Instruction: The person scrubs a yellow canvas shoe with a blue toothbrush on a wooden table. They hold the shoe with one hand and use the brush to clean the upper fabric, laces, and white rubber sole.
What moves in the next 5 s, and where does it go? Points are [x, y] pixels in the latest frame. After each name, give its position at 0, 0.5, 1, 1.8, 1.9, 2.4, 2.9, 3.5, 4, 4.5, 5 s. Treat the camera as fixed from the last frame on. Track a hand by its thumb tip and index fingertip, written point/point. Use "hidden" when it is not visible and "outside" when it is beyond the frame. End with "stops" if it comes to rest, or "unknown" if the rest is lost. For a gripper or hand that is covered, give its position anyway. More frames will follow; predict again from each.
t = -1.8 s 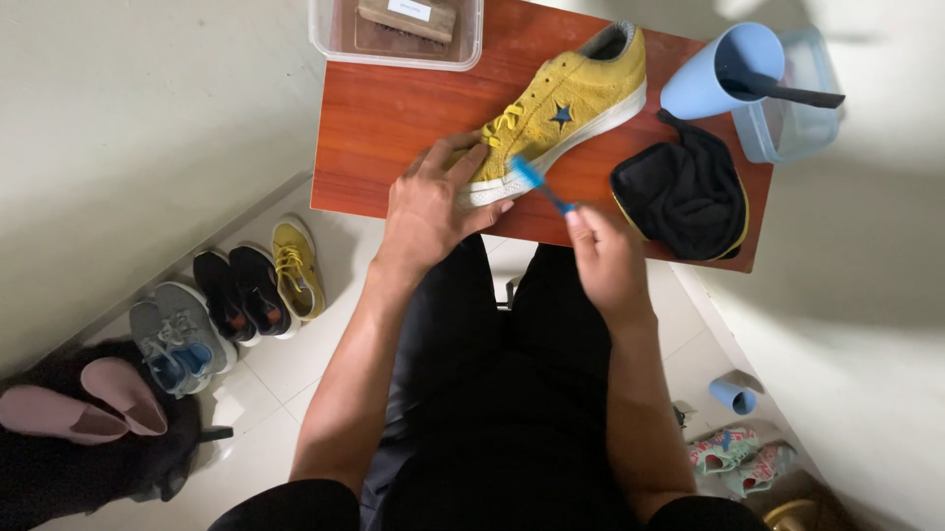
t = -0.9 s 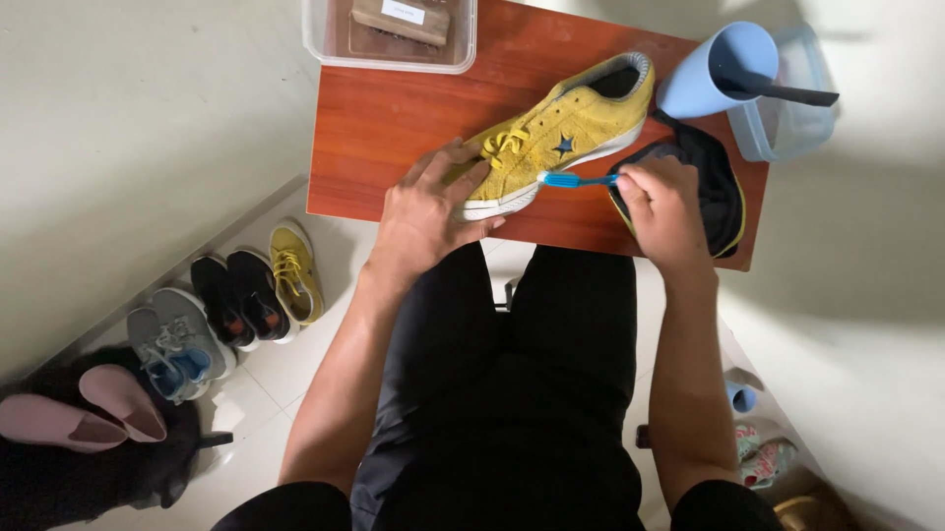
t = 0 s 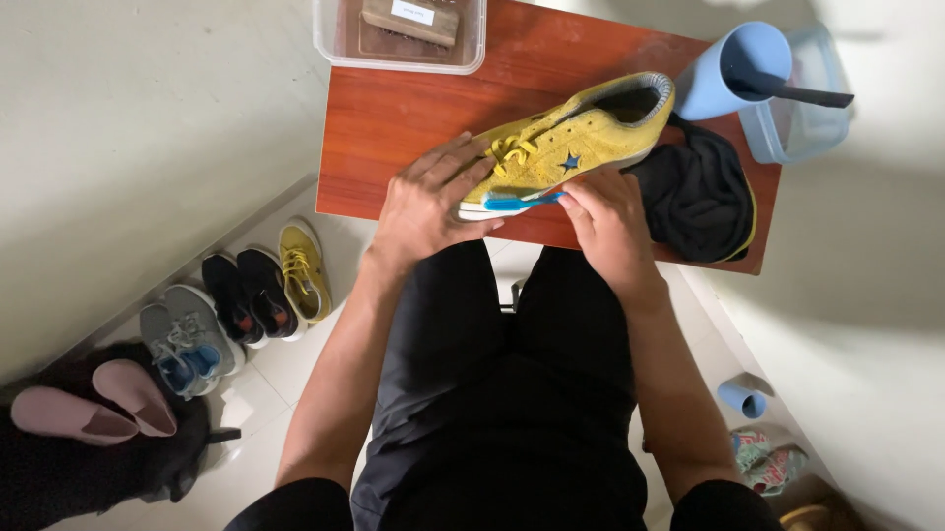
blue toothbrush: [532, 202] [529, 206] [547, 212] [512, 214] [508, 213] [535, 211] [550, 217] [556, 211] [527, 209] [531, 211] [560, 223]
right hand: [554, 195]/[557, 188] [549, 203]/[558, 196] [564, 218]/[578, 206] [535, 215]/[545, 203] [529, 215]/[539, 201] [550, 217]/[564, 205] [569, 220]/[583, 206] [575, 217]/[594, 206] [542, 218]/[560, 207] [544, 221]/[562, 216] [572, 235]/[592, 236]

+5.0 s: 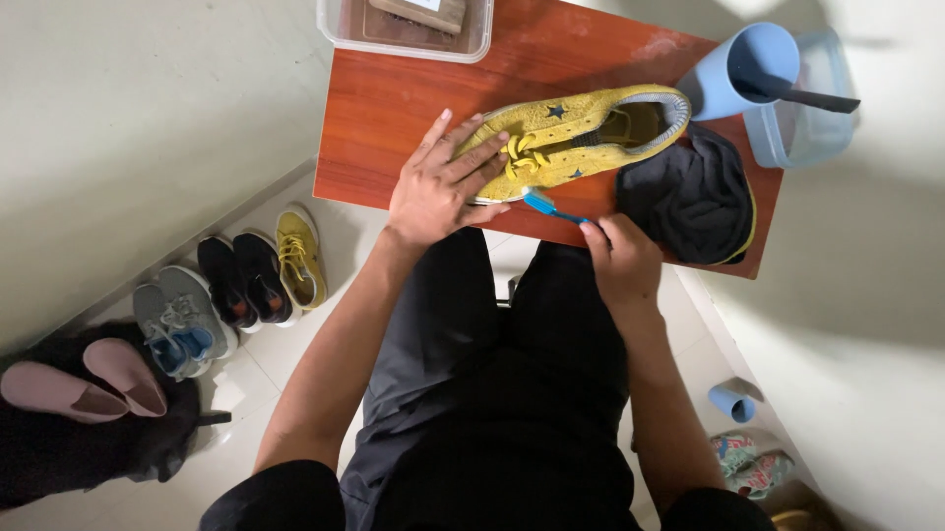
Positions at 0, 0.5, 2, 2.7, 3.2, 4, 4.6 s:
blue toothbrush: [564, 215] [561, 212] [529, 208] [532, 209] [535, 206] [568, 208] [535, 206]
right hand: [576, 227]/[597, 229] [575, 223]/[598, 221] [543, 215]/[564, 209] [547, 213]/[567, 201] [549, 206]/[569, 192] [580, 214]/[605, 207] [548, 217]/[572, 217]

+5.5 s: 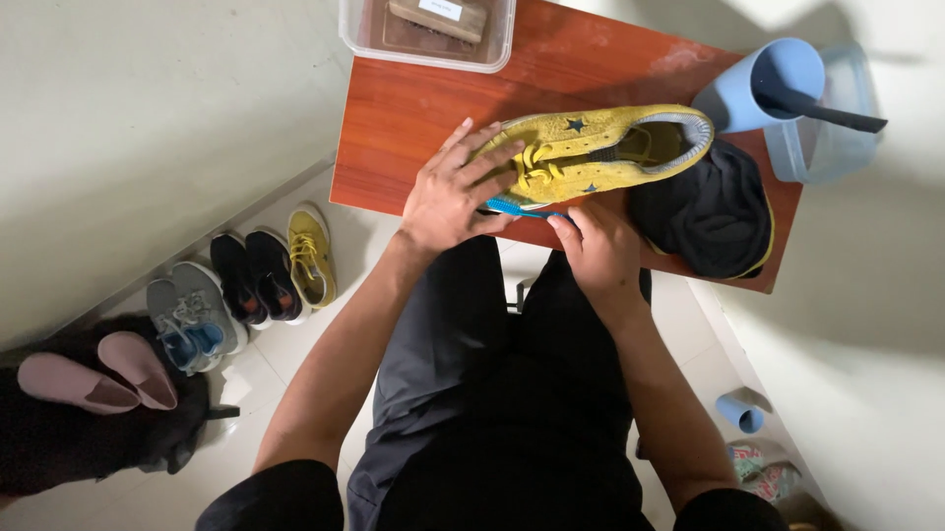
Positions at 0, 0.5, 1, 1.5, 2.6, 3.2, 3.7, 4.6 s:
blue toothbrush: [532, 214] [577, 220] [544, 208] [571, 222] [535, 195] [572, 216] [578, 212] [579, 220]
right hand: [543, 221]/[569, 219] [592, 225]/[617, 219] [554, 219]/[576, 219] [579, 232]/[598, 235] [543, 210]/[563, 211] [579, 229]/[598, 232] [584, 227]/[601, 234] [588, 232]/[603, 250]

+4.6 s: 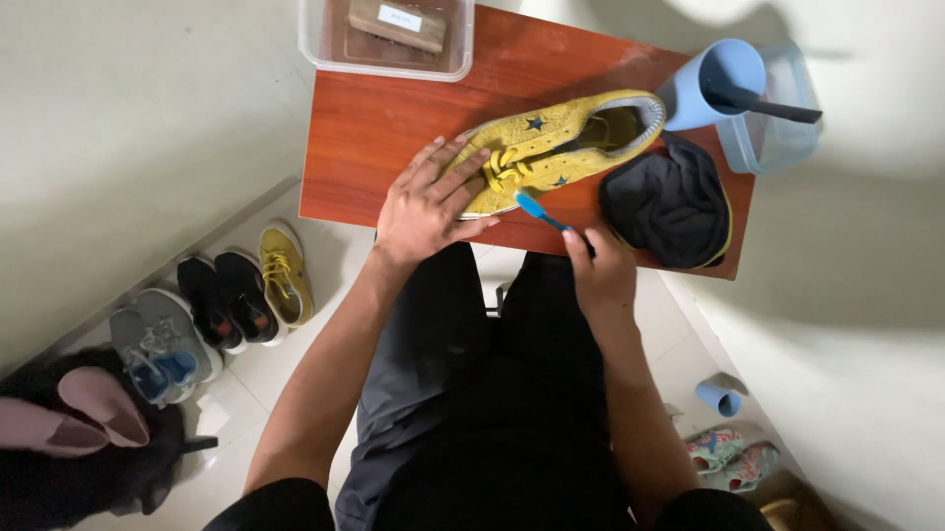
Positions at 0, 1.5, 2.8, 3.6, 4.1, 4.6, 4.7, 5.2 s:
blue toothbrush: [552, 221] [545, 222] [537, 222] [540, 215] [538, 208] [569, 210] [559, 208] [555, 212]
right hand: [562, 232]/[577, 249] [554, 232]/[571, 246] [546, 234]/[566, 244] [549, 224]/[571, 230] [548, 213]/[567, 217] [578, 220]/[598, 222] [568, 216]/[586, 219] [565, 221]/[585, 220]

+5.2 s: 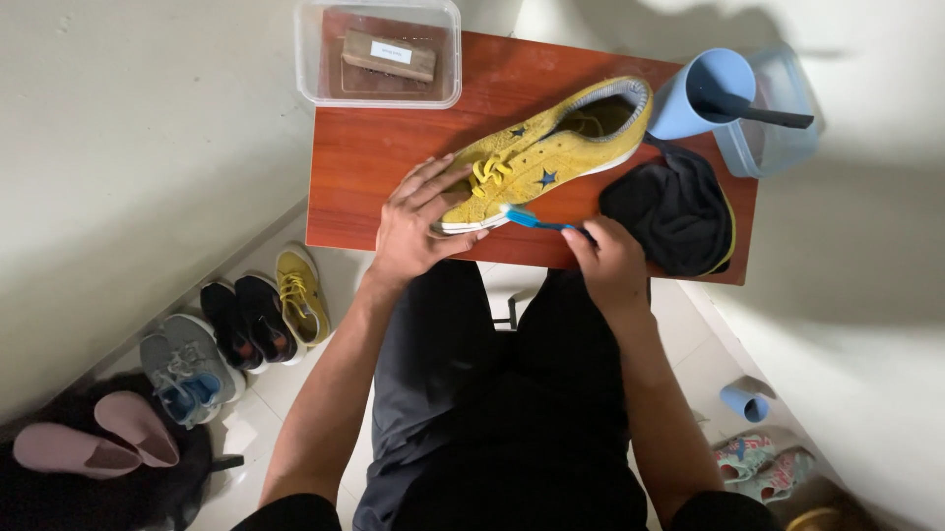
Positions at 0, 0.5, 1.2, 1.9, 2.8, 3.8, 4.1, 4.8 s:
blue toothbrush: [549, 226] [529, 221] [530, 224] [524, 225] [555, 229] [548, 232] [514, 211] [514, 237]
right hand: [559, 234]/[580, 232] [539, 228]/[559, 227] [540, 230]/[563, 226] [533, 231]/[557, 225] [564, 237]/[587, 240] [555, 241]/[579, 257] [520, 221]/[547, 238] [526, 244]/[552, 258]

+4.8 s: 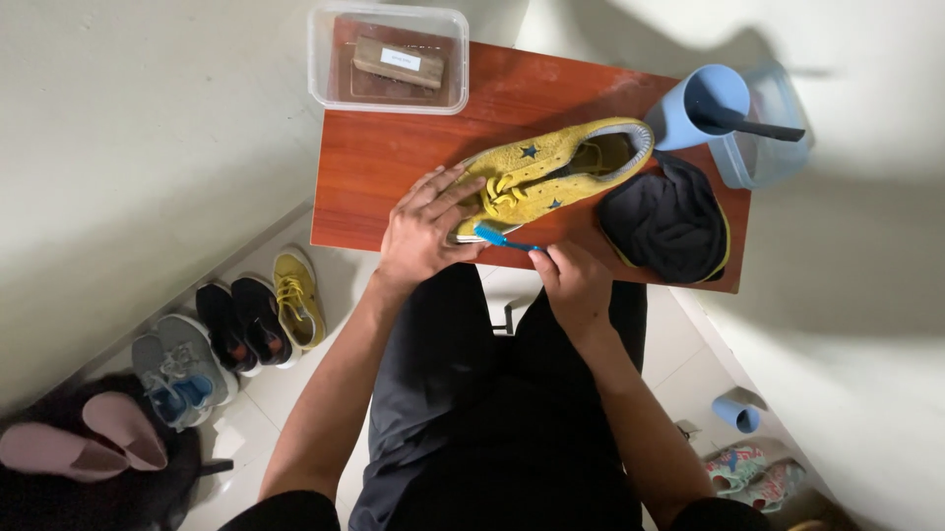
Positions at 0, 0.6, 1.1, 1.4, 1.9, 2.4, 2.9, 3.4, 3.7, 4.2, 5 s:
blue toothbrush: [515, 245] [509, 253] [516, 240] [515, 244] [517, 237] [543, 213] [513, 251] [524, 230] [512, 250] [529, 223] [539, 213]
right hand: [527, 252]/[551, 265] [520, 254]/[550, 265] [526, 243]/[552, 258] [524, 246]/[554, 260] [526, 242]/[555, 257] [553, 224]/[563, 243] [528, 252]/[555, 256] [531, 235]/[557, 248] [526, 250]/[556, 259] [538, 231]/[558, 247] [545, 224]/[564, 251]

